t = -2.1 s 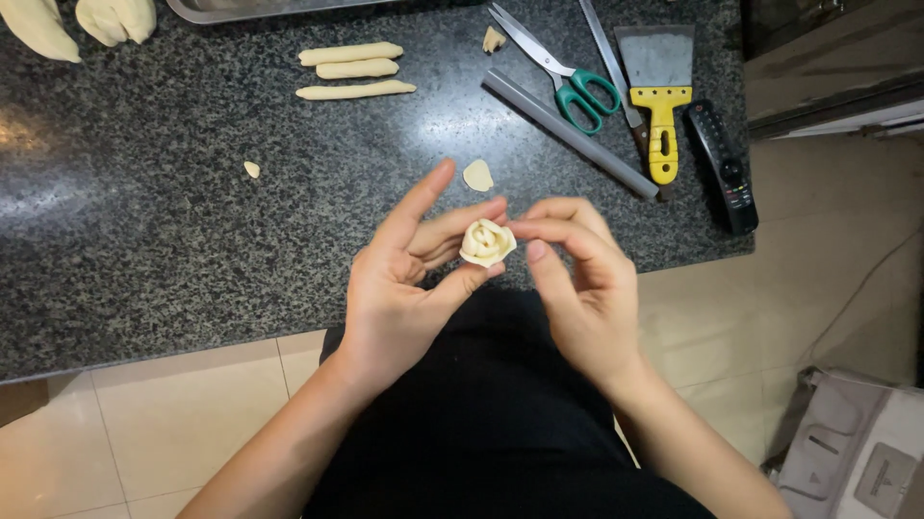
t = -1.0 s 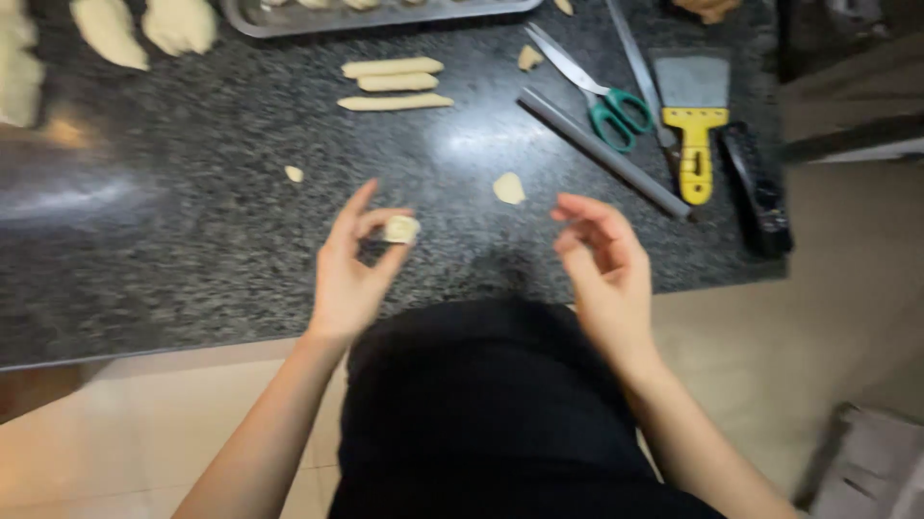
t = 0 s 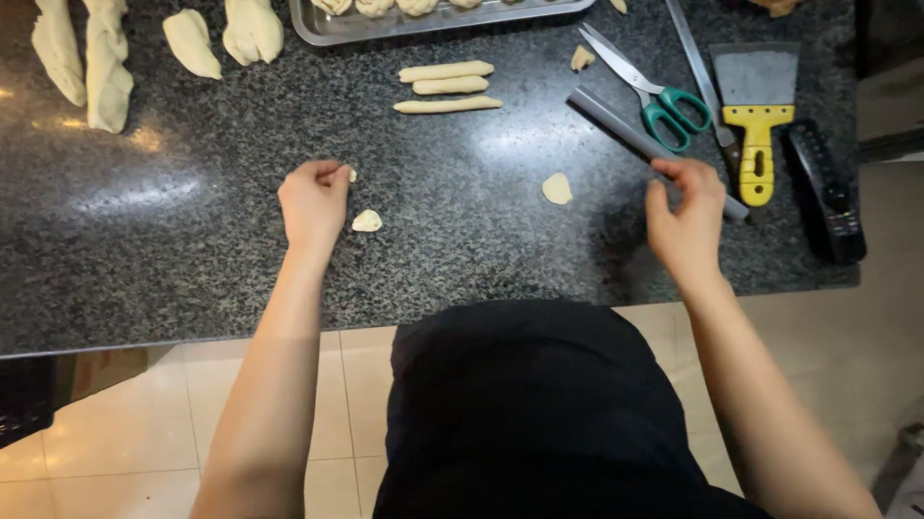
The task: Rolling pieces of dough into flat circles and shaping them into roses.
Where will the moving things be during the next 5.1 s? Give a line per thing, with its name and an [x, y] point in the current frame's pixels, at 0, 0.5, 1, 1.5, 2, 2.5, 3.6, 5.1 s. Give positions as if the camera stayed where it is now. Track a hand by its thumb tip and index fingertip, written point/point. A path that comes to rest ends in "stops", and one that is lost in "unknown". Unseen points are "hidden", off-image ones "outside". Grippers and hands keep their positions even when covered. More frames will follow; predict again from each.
small dough piece: [351, 174] [520, 227] [525, 226] [530, 226] [535, 225] [535, 225] [535, 225] [505, 242]
gray rolling pin: [657, 154] [644, 165] [589, 228] [575, 231] [577, 219] [569, 230] [620, 258] [633, 139]
left hand: [343, 168]/[334, 167] [509, 225]/[509, 222] [458, 205]/[446, 186] [526, 185]/[508, 134] [525, 163]/[505, 106] [520, 189]/[506, 127] [507, 206]/[507, 202] [504, 248]/[497, 220]
right hand: [656, 186]/[660, 168] [633, 181]/[648, 156] [577, 243]/[582, 218] [565, 224]/[585, 181] [571, 197]/[599, 152] [568, 215]/[596, 165] [614, 267]/[621, 247] [517, 233]/[510, 234]

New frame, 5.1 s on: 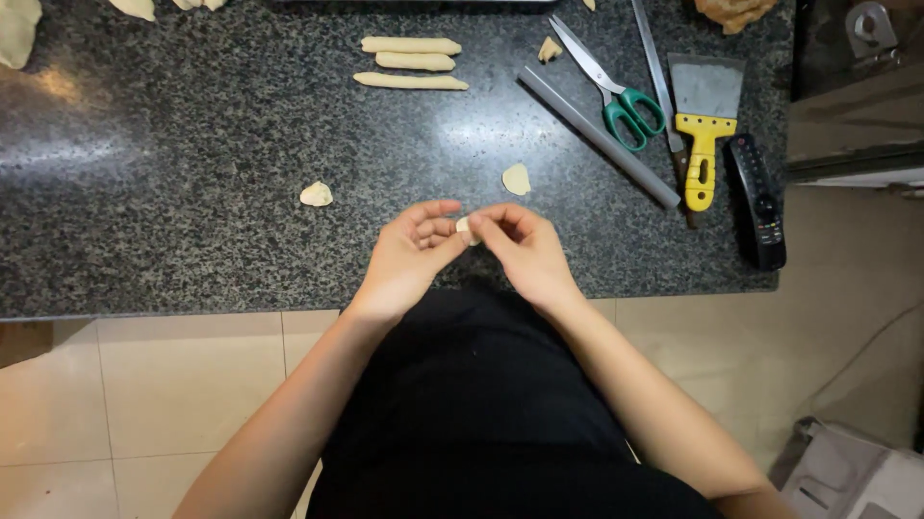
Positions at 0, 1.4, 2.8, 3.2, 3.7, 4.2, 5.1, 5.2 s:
dough rose: [316, 195] [316, 195] [316, 195] [316, 195] [316, 195] [316, 195] [414, 189] [448, 193]
small dough piece: [466, 229] [440, 219] [440, 219] [449, 219] [463, 238] [480, 217] [495, 194] [506, 186]
gray rolling pin: [598, 137] [487, 241] [535, 217] [602, 161] [617, 146] stops
left hand: [465, 235]/[459, 207] [433, 205]/[420, 160] [415, 199]/[422, 189] [447, 210]/[442, 205] [462, 232]/[456, 226] [315, 201]/[302, 168] [413, 212]/[402, 170] [449, 220]/[437, 170]
right hand: [479, 221]/[472, 222] [498, 256]/[506, 223] [547, 238]/[562, 219] [592, 180]/[612, 154] [472, 239]/[466, 228] [500, 220]/[485, 216] [516, 234]/[504, 191] [523, 239]/[518, 184]

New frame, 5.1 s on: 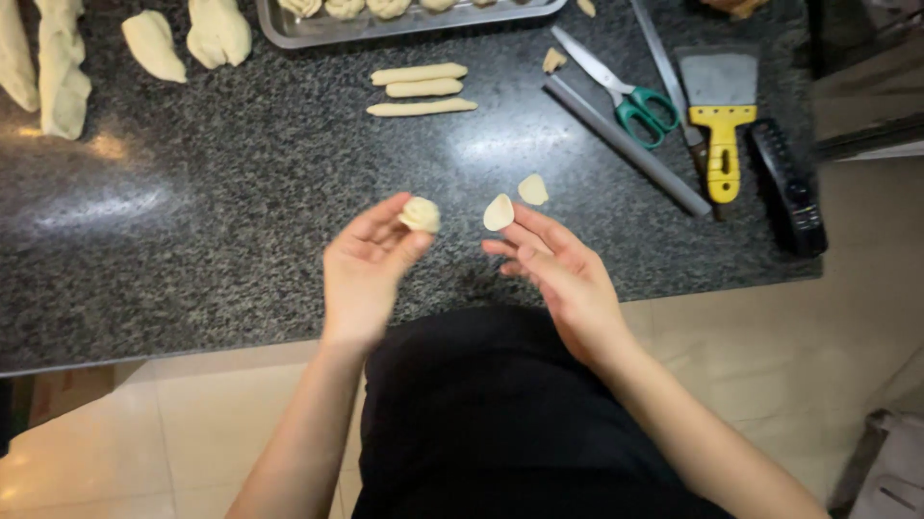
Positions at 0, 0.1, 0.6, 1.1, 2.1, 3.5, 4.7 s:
dough rose: [420, 215] [454, 216] [508, 209] [507, 215] [491, 234] [498, 261] [443, 245]
small dough piece: [498, 213] [508, 206] [557, 203] [540, 210] hidden hidden hidden
left hand: [421, 237]/[407, 197] [456, 243]/[440, 195] [499, 238]/[465, 163] [498, 241]/[456, 164] [503, 261]/[415, 146] [509, 295]/[444, 162] [457, 266]/[420, 199]
right hand: [523, 250]/[507, 208] [529, 256]/[520, 202] [556, 299]/[577, 216] [538, 324]/[561, 217] [603, 311]/[576, 277] [526, 279]/[533, 272] [528, 197]/[525, 175]

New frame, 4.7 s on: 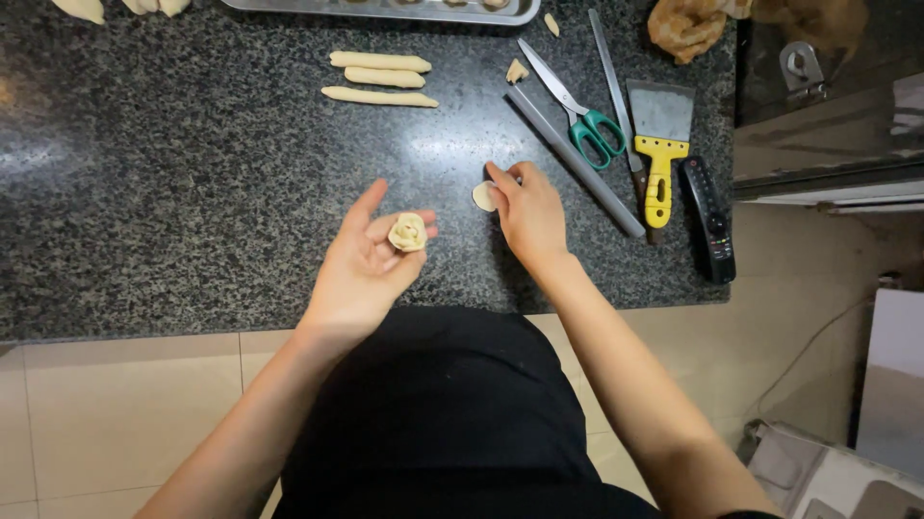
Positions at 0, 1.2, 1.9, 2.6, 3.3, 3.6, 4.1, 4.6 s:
dough rose: [407, 232] [396, 229] [413, 214] [458, 221] [467, 242] [469, 254] [395, 237] [353, 204]
flat dough disc: [484, 196] [480, 189] [503, 137] [501, 213] [496, 230] [496, 240] [455, 216] [452, 206]
left hand: [418, 255]/[382, 182] [403, 248]/[387, 200] [419, 237]/[408, 190] [465, 253]/[443, 175] [476, 279]/[457, 184] [476, 289]/[460, 191] [404, 258]/[382, 216] [360, 220]/[340, 180]
right hand: [490, 191]/[489, 169] [489, 178]/[487, 163] [518, 142]/[526, 109] [519, 235]/[514, 199] [515, 238]/[503, 217] [519, 231]/[502, 225] [452, 207]/[452, 202] [540, 163]/[558, 140]

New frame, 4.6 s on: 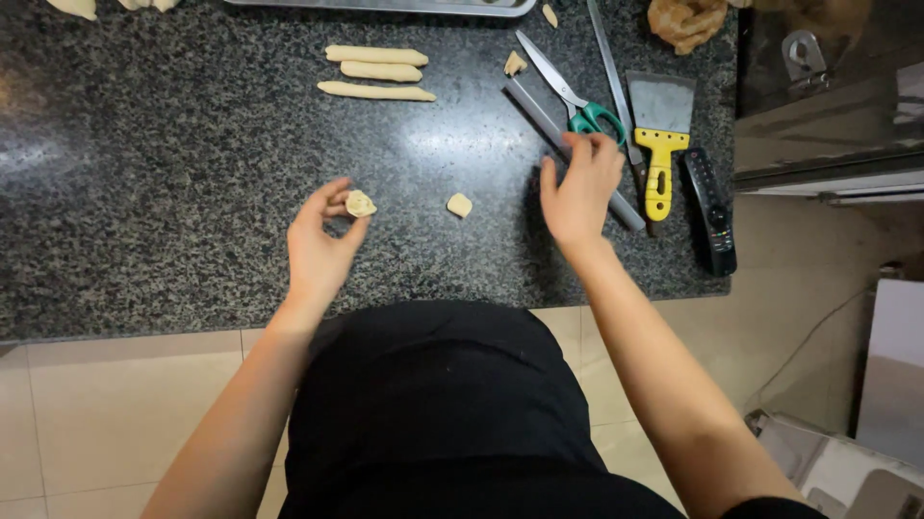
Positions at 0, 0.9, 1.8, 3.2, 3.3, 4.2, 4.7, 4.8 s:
dough rose: [360, 203] [347, 184] [347, 184] [347, 184] [347, 184] [396, 185] [458, 220] [457, 221]
flat dough disc: [459, 205] [453, 218] [452, 215] [452, 215] [452, 215] [464, 211] [491, 208] [490, 215]
gray rolling pin: [573, 153] [573, 153] [569, 168] [513, 179] [525, 168] [529, 145] stops
left hand: [367, 220]/[347, 179] [428, 237]/[428, 213] [436, 227]/[433, 222] [398, 187]/[382, 150] [366, 198]/[330, 170] [399, 203]/[374, 167] [470, 250]/[453, 208] [471, 249]/[454, 208]
right hand: [548, 161]/[566, 137] [471, 213]/[464, 212] [567, 178]/[574, 152] [501, 198]/[519, 164] [516, 189]/[548, 157] [479, 213]/[479, 208] [518, 223]/[502, 196] [513, 231]/[497, 203]

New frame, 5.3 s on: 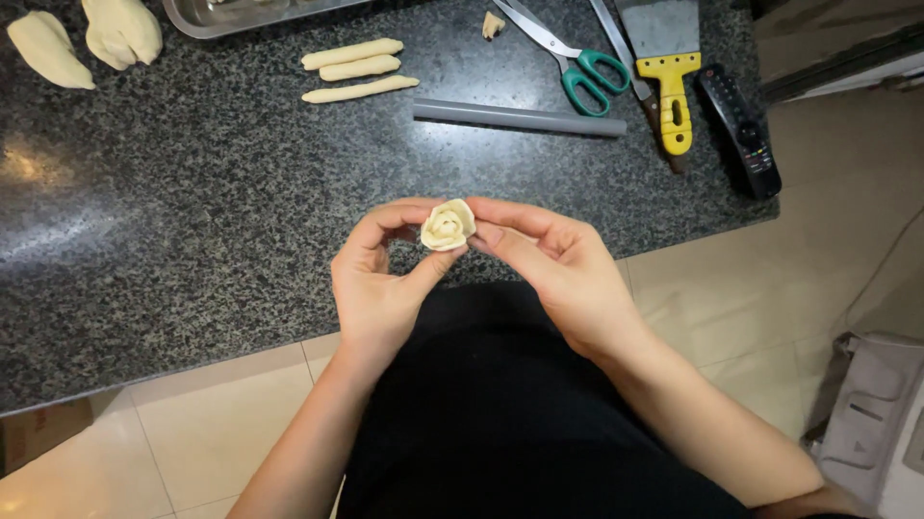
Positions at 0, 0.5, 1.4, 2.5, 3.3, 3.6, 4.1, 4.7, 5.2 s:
dough rose: [446, 225] [438, 225] [438, 245] [491, 257] [495, 244] [499, 235] [488, 199] [493, 213] [499, 215]
left hand: [459, 247]/[433, 216] [457, 244]/[412, 190] [459, 261]/[431, 219] [483, 294]/[472, 192] [486, 282]/[447, 161] [489, 274]/[447, 154] [479, 242]/[436, 147] [496, 261]/[454, 159] [500, 259]/[482, 209]
right hand: [487, 235]/[466, 209] [499, 271]/[516, 173] [503, 277]/[515, 246] [507, 277]/[463, 234] [492, 247]/[469, 217] [496, 235]/[475, 221] [517, 237]/[520, 190] [521, 225]/[501, 195] [508, 230]/[495, 205]

